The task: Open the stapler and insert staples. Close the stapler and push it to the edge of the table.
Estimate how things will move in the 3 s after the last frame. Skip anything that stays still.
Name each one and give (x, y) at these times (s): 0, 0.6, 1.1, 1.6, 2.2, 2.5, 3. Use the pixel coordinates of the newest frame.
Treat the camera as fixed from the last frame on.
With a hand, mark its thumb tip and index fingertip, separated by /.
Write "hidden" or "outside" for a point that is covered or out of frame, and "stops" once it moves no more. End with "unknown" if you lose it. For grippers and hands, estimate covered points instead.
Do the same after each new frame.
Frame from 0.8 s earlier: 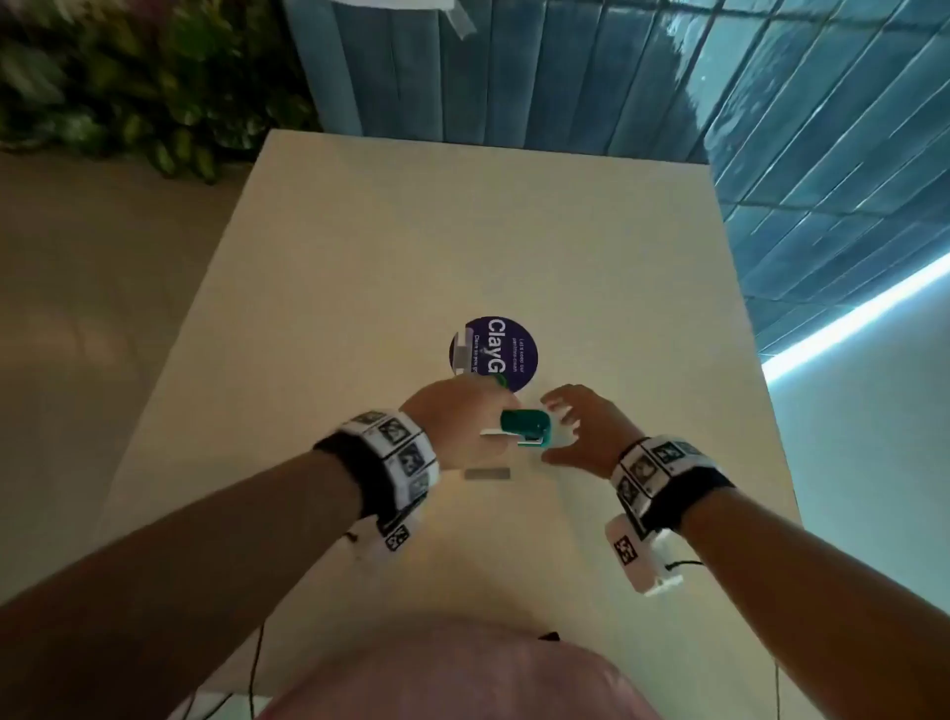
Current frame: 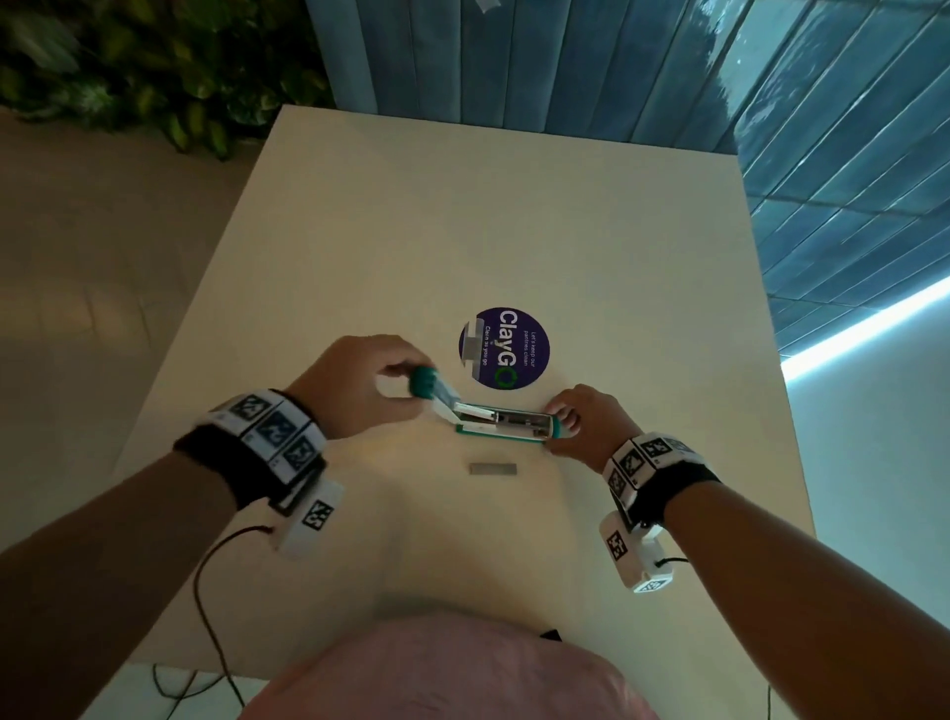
teal and white stapler: (487, 419) (454, 421) (458, 421) (454, 420) (454, 422) (462, 417) (530, 424)
left hand: (426, 406)/(435, 373) (378, 437)/(382, 414) (377, 437)/(383, 412) (377, 436)/(382, 411) (377, 435)/(382, 410) (379, 417)/(387, 387) (527, 435)/(536, 408)
right hand: (546, 449)/(546, 419) (499, 464)/(494, 434) (486, 456)/(483, 456) (517, 416)/(510, 421) (518, 431)/(511, 397) (536, 448)/(535, 420) (537, 444)/(536, 420)

